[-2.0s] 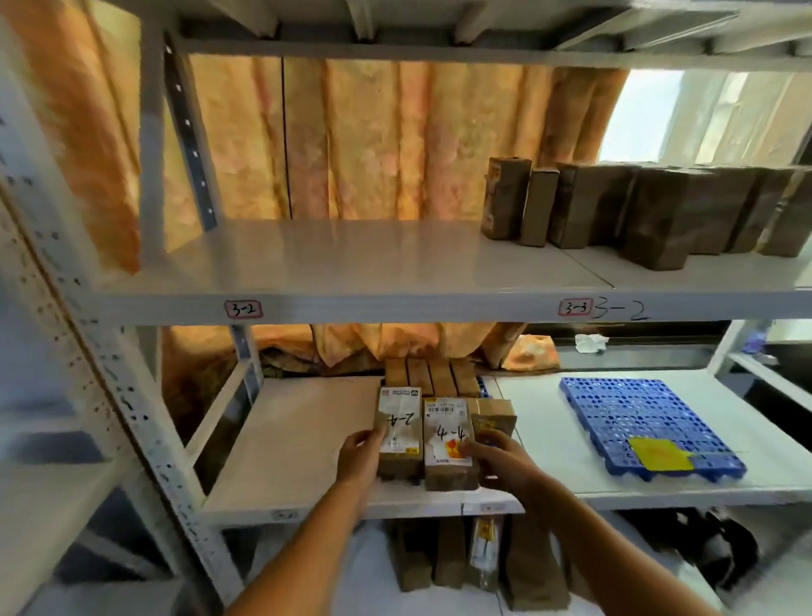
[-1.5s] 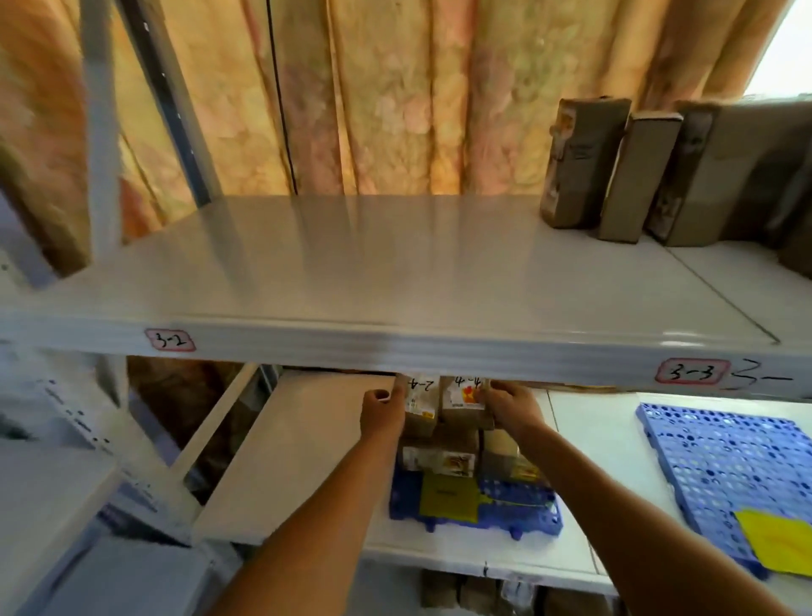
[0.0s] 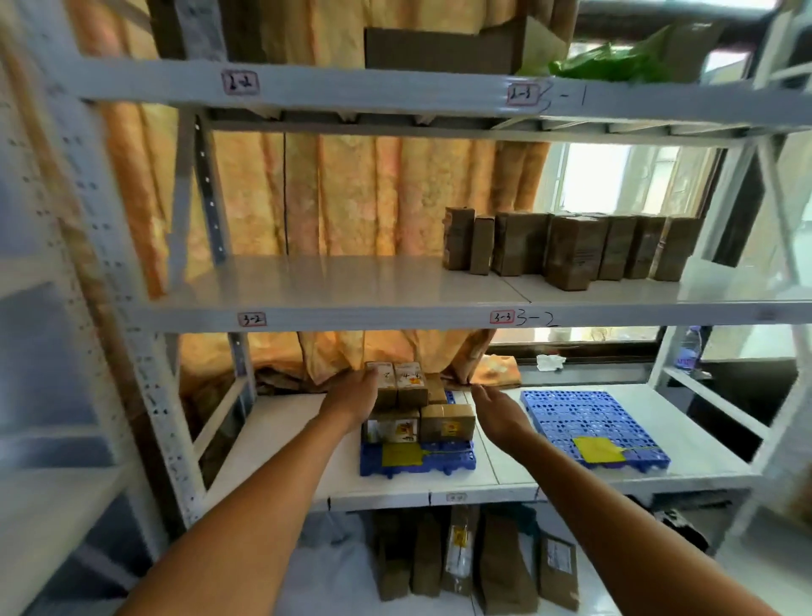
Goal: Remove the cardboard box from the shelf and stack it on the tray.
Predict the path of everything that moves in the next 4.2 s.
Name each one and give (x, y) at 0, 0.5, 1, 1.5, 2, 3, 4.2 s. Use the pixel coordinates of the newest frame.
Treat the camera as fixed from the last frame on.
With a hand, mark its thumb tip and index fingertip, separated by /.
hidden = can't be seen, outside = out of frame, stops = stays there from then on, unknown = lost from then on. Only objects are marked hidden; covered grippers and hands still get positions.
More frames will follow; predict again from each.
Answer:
taped cardboard box with white label: (457, 238) (457, 238) (457, 238) (453, 232) (440, 235) (417, 404) (369, 372)
cardboard box with yellow sticker: (482, 245) (482, 245) (482, 245) (474, 236) (479, 236) (473, 408) (423, 373)
left hand: (373, 365)/(378, 384) (419, 298)/(422, 303) (456, 268)/(442, 260) (464, 234)/(441, 231) (451, 238)/(439, 242) (420, 400)/(429, 403) (363, 354)/(362, 360)
right hand: (476, 384)/(468, 394) (480, 330)/(483, 330) (480, 266)/(491, 265) (458, 252)/(475, 245) (471, 238)/(483, 229) (476, 412)/(470, 406) (425, 364)/(434, 375)

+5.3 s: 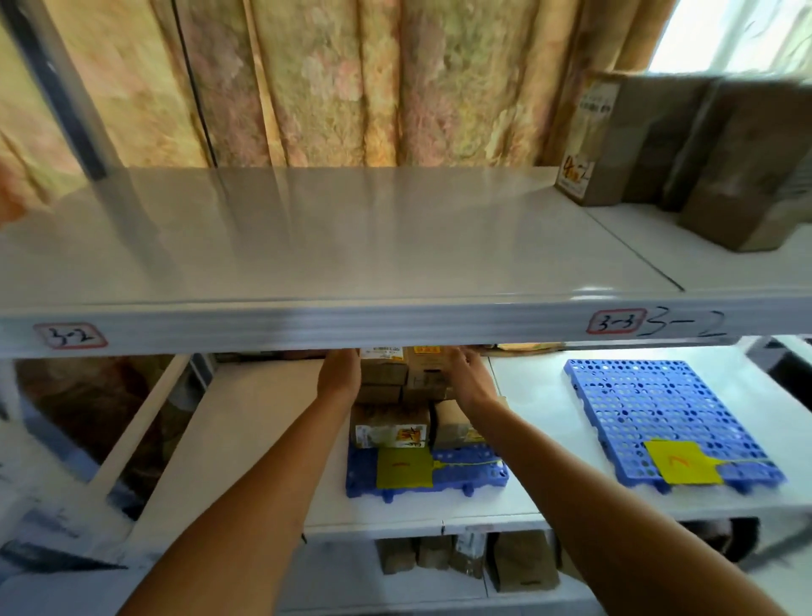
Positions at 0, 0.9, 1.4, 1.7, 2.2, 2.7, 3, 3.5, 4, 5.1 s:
taped cardboard box with white label: (382, 363) (400, 360) stops
cardboard box with yellow sticker: (429, 365) (451, 369) stops
cardboard box with white label marked 4-2: (759, 171) (759, 171) (759, 171) (759, 171) (751, 169) (746, 167) (735, 168) outside outside (625, 392)
cardboard box with white and orange label: outside outside outside outside outside outside outside outside outside (663, 391)
left hand: (346, 351)/(359, 361) outside/(769, 363) outside outside/(806, 140) outside/(708, 174) outside/(722, 177) (792, 195)/(713, 183) outside outside (623, 395)/(615, 399)
right hand: (453, 343)/(452, 349) outside outside outside outside outside outside outside outside (681, 394)/(668, 396)

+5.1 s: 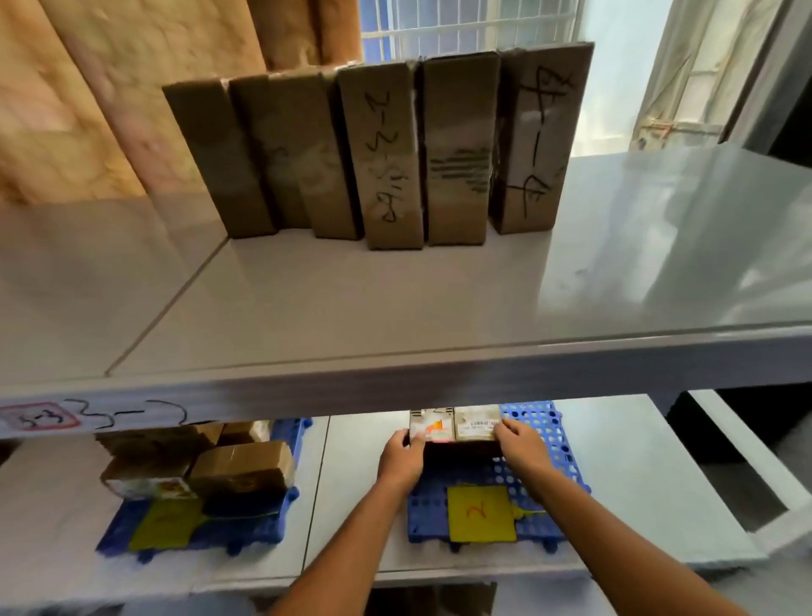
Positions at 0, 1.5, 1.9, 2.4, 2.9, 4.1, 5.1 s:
taped cardboard box with scribbled lines: (458, 150) (458, 150) (458, 150) (467, 137) (467, 126) outside (474, 442)
brown cardboard box marked 4-4: (538, 140) (538, 140) (538, 140) (537, 137) (599, 99) outside (521, 405)
left hand: (421, 432)/(423, 435) (380, 313)/(338, 222) (514, 229)/(450, 170) (516, 183)/(442, 152) (472, 159)/(432, 127) outside (460, 457)/(462, 460)
right hand: (497, 427)/(488, 428) (461, 296)/(499, 247) (504, 199)/(628, 118) (509, 175)/(523, 143) (633, 94)/(597, 110) outside (542, 411)/(541, 416)

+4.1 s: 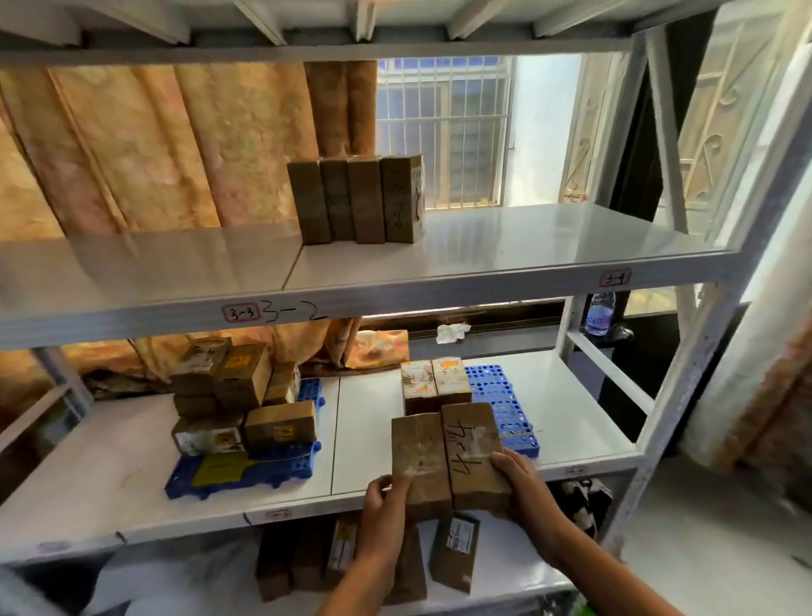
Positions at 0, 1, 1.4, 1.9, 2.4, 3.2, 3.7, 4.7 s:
taped cardboard box with scribbled lines: (421, 465) (454, 382) (442, 373) (424, 372) stops
brown cardboard box marked 4-4: (476, 456) (484, 372) stops
cardboard box with white label marked 2-2: (367, 199) (367, 199) (367, 199) (367, 199) (367, 199) (367, 199) (367, 199) (379, 214)
cardboard box with white label marked 3-4: (402, 198) (402, 198) (402, 198) (402, 198) (402, 198) (402, 198) (402, 198) (415, 209)
left hand: (412, 466)/(405, 475) (442, 391)/(444, 397) (429, 382)/(436, 383) (407, 364)/(409, 374) (401, 364)/(400, 368) (360, 309)/(363, 326) (354, 230)/(348, 237) (388, 218)/(368, 211)
right hand: (490, 459)/(480, 456) (496, 374)/(496, 381) (505, 370)/(503, 375) (466, 396)/(464, 385) (470, 384)/(463, 378) (360, 321)/(370, 335) (375, 221)/(386, 254) (403, 230)/(407, 204)

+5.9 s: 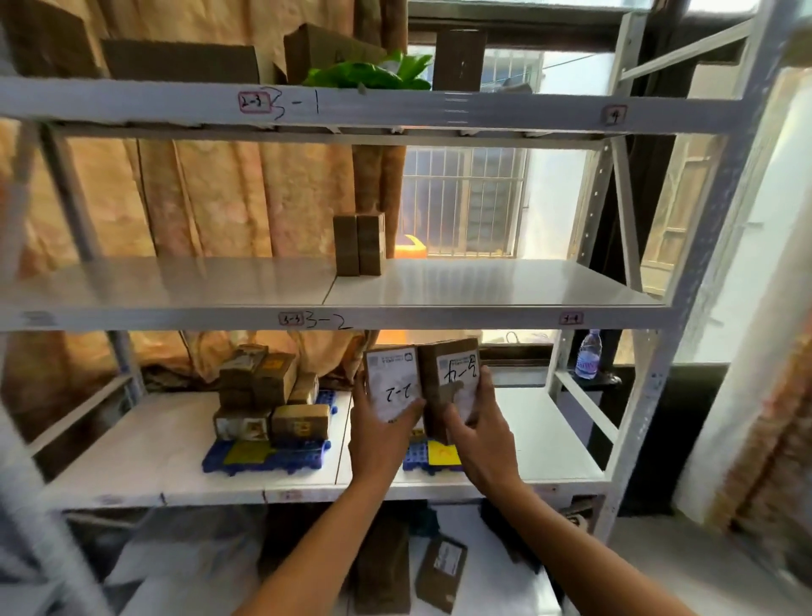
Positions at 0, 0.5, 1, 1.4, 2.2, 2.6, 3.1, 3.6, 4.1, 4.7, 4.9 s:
cardboard box with white label marked 2-2: (395, 391) (445, 457) (437, 464) (432, 428) (451, 385) (450, 376) (451, 384) (448, 378) (449, 377) (448, 384) (448, 384)
cardboard box with white label marked 3-4: (452, 386) (500, 450) (482, 460) (483, 411) (472, 374) (478, 364) (478, 364) (478, 364) (478, 364) (474, 382) (476, 385)
left hand: (427, 397)/(379, 362) (472, 461)/(426, 434) (434, 469)/(417, 462) (430, 431)/(417, 432) (449, 389)/(438, 391) (442, 361)/(436, 370) (440, 373)/(433, 377) (438, 370)/(433, 371) (441, 374)/(438, 374) (412, 372)/(401, 376) (410, 384)/(417, 389)
right hand: (443, 397)/(479, 357) (499, 462)/(508, 436) (485, 475)/(493, 464) (487, 422)/(497, 427) (479, 363)/(483, 373) (453, 360)/(458, 372) (458, 368)/(461, 373) (454, 371)/(457, 380) (459, 370)/(461, 376) (490, 371)/(502, 379) (490, 381)/(479, 393)

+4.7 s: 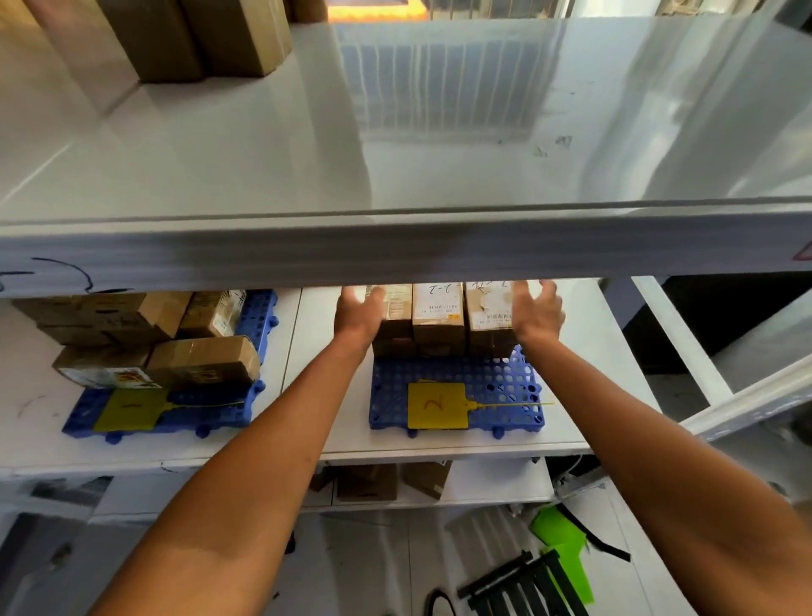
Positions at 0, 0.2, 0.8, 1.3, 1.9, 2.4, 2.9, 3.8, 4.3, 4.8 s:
cardboard box with barcode and orange label: (150, 41) (150, 41) (150, 41) (150, 41) (150, 41) (150, 41) outside outside (240, 511) (388, 383)
plain taped cardboard box: (237, 38) (237, 38) (237, 38) (237, 38) (237, 38) (237, 38) outside (264, 442) (357, 508) (465, 397)
left hand: (380, 284)/(365, 283) (380, 300)/(392, 302) (366, 300)/(366, 302) (278, 321)/(306, 334) outside outside (121, 18)/outside outside (210, 528)/(222, 481) (373, 384)/(373, 374)
right hand: (520, 278)/(537, 283) (518, 290)/(496, 309) (548, 299)/(524, 311) (501, 347)/(489, 346) outside outside (151, 14)/outside (139, 555)/(245, 441) (347, 595)/(384, 530) (481, 417)/(491, 406)

